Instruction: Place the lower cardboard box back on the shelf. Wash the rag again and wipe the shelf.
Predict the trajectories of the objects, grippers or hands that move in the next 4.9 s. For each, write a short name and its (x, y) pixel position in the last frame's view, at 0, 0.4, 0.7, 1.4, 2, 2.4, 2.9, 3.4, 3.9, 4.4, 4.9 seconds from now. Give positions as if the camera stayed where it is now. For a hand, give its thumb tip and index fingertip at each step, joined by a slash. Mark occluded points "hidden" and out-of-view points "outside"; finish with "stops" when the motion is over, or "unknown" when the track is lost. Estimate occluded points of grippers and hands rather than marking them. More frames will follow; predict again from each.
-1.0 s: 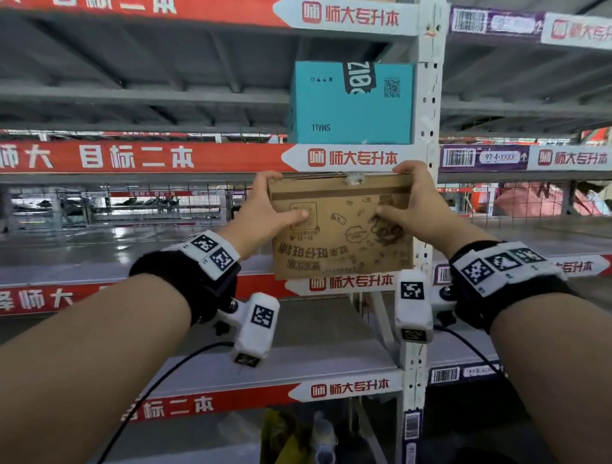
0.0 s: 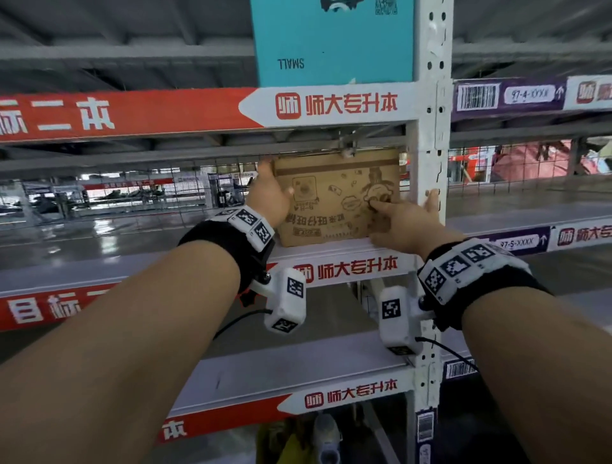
left hand: (290, 185)/(273, 164) (316, 210)/(303, 196) (356, 304)/(354, 302) outside outside outside outside outside outside outside outside
right hand: (369, 234)/(372, 199) (382, 246)/(374, 220) (378, 298)/(378, 283) outside outside outside outside outside outside outside outside

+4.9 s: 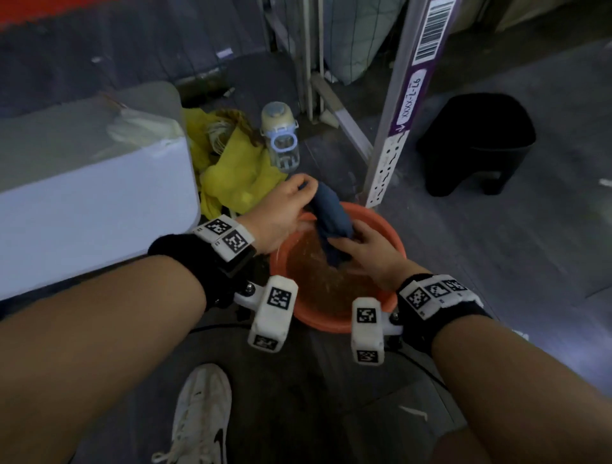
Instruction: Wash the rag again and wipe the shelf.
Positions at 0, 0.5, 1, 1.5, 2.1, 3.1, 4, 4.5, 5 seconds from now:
blue rag: (331, 220) (342, 222) (335, 221) (334, 238) (333, 245) (308, 27) hidden hidden hidden
left hand: (318, 185)/(326, 192) (321, 203)/(338, 222) (354, 251)/(357, 226) (337, 242)/(340, 216) (336, 238)/(334, 234) (306, 101)/(299, 64) unknown
right hand: (328, 240)/(333, 228) (354, 213)/(344, 187) (327, 201)/(334, 204) (332, 202)/(337, 212) (339, 213)/(329, 230) (383, 189)/(402, 81) unknown

